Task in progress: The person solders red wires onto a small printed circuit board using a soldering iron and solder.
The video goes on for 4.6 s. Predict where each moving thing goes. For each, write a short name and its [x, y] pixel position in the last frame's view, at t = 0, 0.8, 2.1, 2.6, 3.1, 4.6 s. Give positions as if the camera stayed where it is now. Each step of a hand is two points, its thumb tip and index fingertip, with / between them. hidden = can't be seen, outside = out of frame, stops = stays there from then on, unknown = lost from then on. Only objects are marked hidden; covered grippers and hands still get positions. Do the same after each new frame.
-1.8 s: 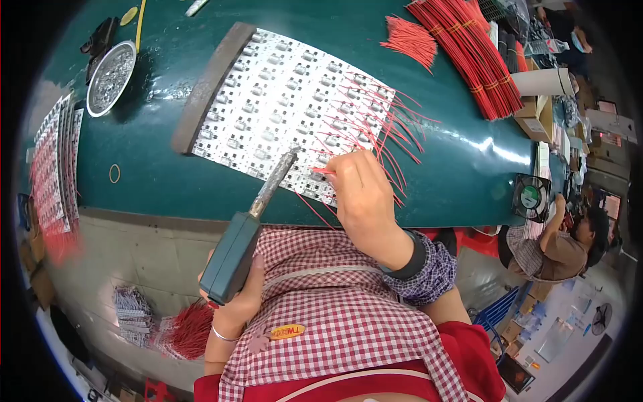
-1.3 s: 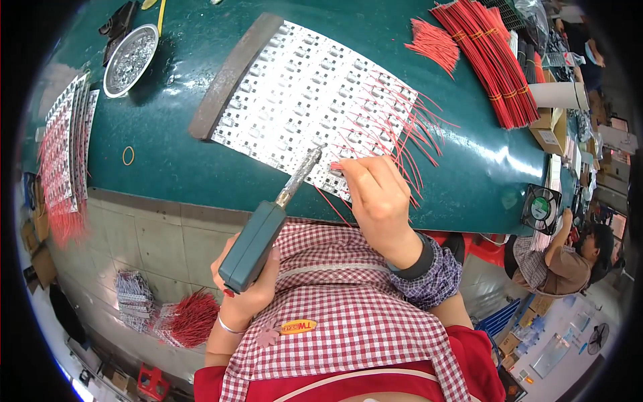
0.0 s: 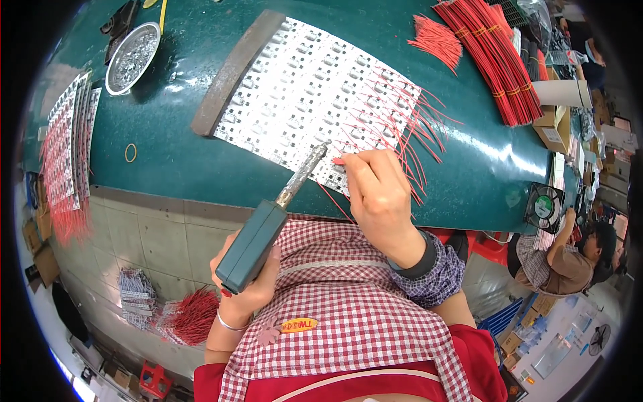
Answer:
dark green soldering gun: [263, 223] [267, 230] [260, 235] [268, 232] [258, 238] [263, 238]
small bunch of short red wires: [339, 162] [333, 166] [327, 170] stops
left hand: [272, 252]/[266, 236] [274, 257]/[267, 244] [270, 262]/[262, 247] stops
right hand: [350, 171]/[348, 156] [357, 173]/[342, 162] [341, 180]/[337, 170] stops

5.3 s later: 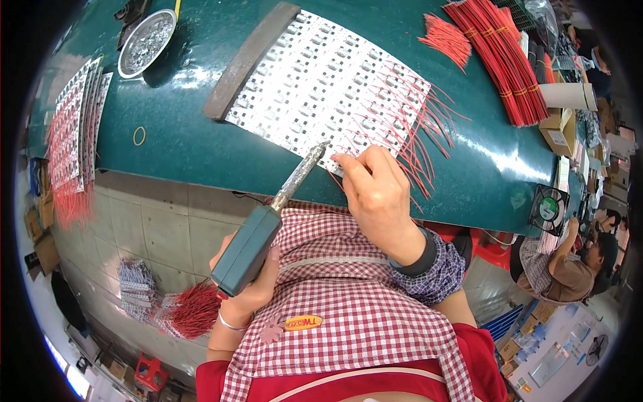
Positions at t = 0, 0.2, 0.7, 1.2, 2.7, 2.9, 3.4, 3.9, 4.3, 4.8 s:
dark green soldering gun: [258, 228] [255, 226] [256, 227] [266, 232] [247, 232] [245, 227] [240, 223] [238, 217] [230, 209] [222, 193]
small bunch of short red wires: [337, 157] [337, 157] [339, 162] [333, 167] [345, 173] hidden hidden hidden hidden hidden
left hand: [272, 251]/[264, 236] [275, 254]/[265, 238] [273, 254]/[264, 241] [274, 259]/[268, 247] [266, 256]/[255, 244] [262, 251]/[256, 239] [257, 247]/[245, 226] [256, 242]/[244, 219] [252, 234]/[237, 210] [246, 217]/[230, 193]
right hand: [347, 173]/[341, 158] [348, 172]/[342, 158] [351, 175]/[346, 164] [350, 177]/[341, 166] [360, 182]/[352, 173] [414, 178]/[411, 169] [423, 111]/[426, 116] [416, 113]/[422, 118] [441, 110]/[444, 110] [447, 57]/[446, 54]

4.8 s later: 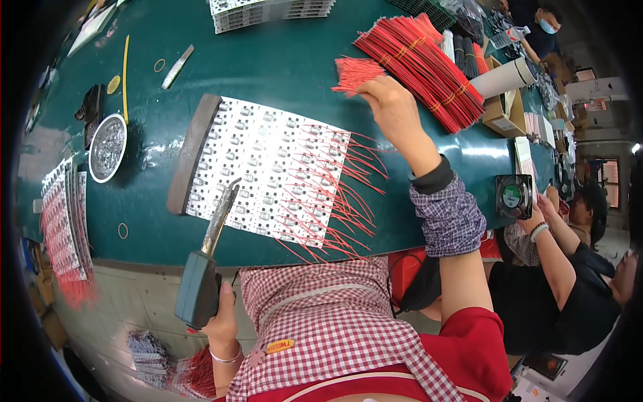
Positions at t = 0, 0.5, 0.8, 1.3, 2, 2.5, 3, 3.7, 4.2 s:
dark green soldering gun: [200, 269] [199, 259] [204, 255] [206, 250] [210, 249] [210, 248] [213, 245] [221, 196] [238, 186]
small bunch of short red wires: hidden hidden hidden hidden [361, 82] [355, 83] [332, 94] [289, 123] [287, 125]
left hand: [224, 285]/[206, 269] [222, 275]/[204, 258] [226, 271]/[207, 251] [229, 266]/[210, 245] [234, 267]/[216, 245] [236, 268]/[219, 245] [235, 263]/[217, 243] [242, 230]/[222, 206] [255, 217]/[244, 206]
right hand: [364, 96]/[363, 93] [364, 79]/[362, 67] [362, 78]/[360, 70] [364, 78]/[363, 74] [363, 83]/[361, 80] [361, 86]/[358, 81] [345, 110]/[346, 108] [306, 124]/[292, 117] [307, 131]/[294, 121]

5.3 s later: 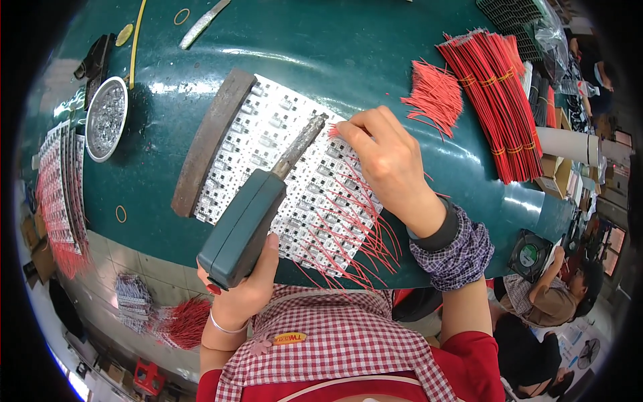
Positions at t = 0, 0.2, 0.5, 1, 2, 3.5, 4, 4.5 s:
dark green soldering gun: [256, 200] [253, 200] [256, 200] [267, 196] [255, 203] [252, 218] [252, 218] [263, 215]
small bunch of short red wires: [335, 132] [336, 132] [331, 138] [329, 138] [327, 139] [325, 150] [319, 156] [319, 156]
left hand: [274, 240]/[263, 228] [270, 240]/[260, 229] [271, 240]/[262, 231] [274, 235]/[266, 226] [269, 242]/[259, 232] [264, 252]/[257, 243] stops
right hand: [360, 144]/[344, 126] [360, 144]/[344, 127] [351, 148]/[339, 135] [344, 150]/[336, 135] [344, 151]/[337, 138] [345, 161]/[337, 147] [336, 165]/[328, 158] [334, 164]/[328, 157]

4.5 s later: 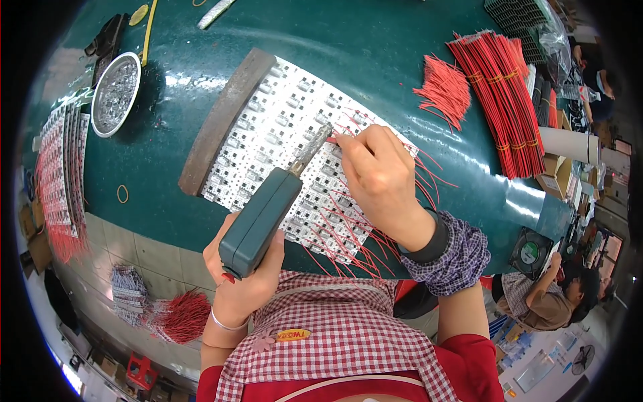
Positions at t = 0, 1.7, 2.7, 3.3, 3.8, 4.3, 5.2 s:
dark green soldering gun: [274, 196] [266, 211] [254, 217] [265, 216] [270, 217] [257, 222] [259, 230]
small bunch of short red wires: [334, 140] [332, 148] [331, 149] [326, 154] [328, 154] [325, 154] [321, 162]
left hand: [275, 234]/[270, 222] [269, 246]/[265, 236] [265, 249]/[257, 238] [267, 250]/[261, 238] [267, 251]/[262, 244] [263, 255]/[256, 242] [264, 261]/[258, 254]
right hand: [347, 149]/[343, 141] [352, 155]/[344, 146] [352, 160]/[342, 150] [341, 166]/[332, 158] [341, 165]/[333, 156] [340, 165]/[336, 159] [339, 171]/[330, 163]

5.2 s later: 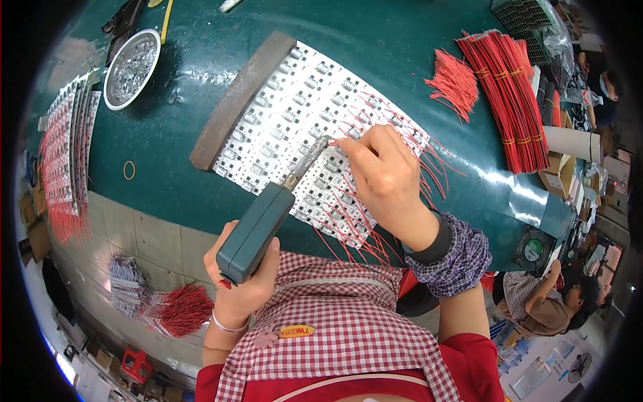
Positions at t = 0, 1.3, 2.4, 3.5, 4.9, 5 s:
dark green soldering gun: [269, 209] [265, 214] [257, 219] [260, 226] [243, 220] [242, 221]
small bunch of short red wires: [336, 144] [333, 151] [333, 150] [331, 157] hidden hidden
left hand: [272, 242]/[267, 234] [269, 248]/[262, 234] [266, 248]/[258, 237] [265, 256]/[260, 246] [256, 250]/[242, 231] [259, 251]/[244, 231]
right hand: [352, 153]/[345, 143] [346, 162]/[337, 154] [345, 163]/[341, 157] [347, 168]/[340, 159] [446, 101]/[445, 93] [451, 100]/[450, 94]

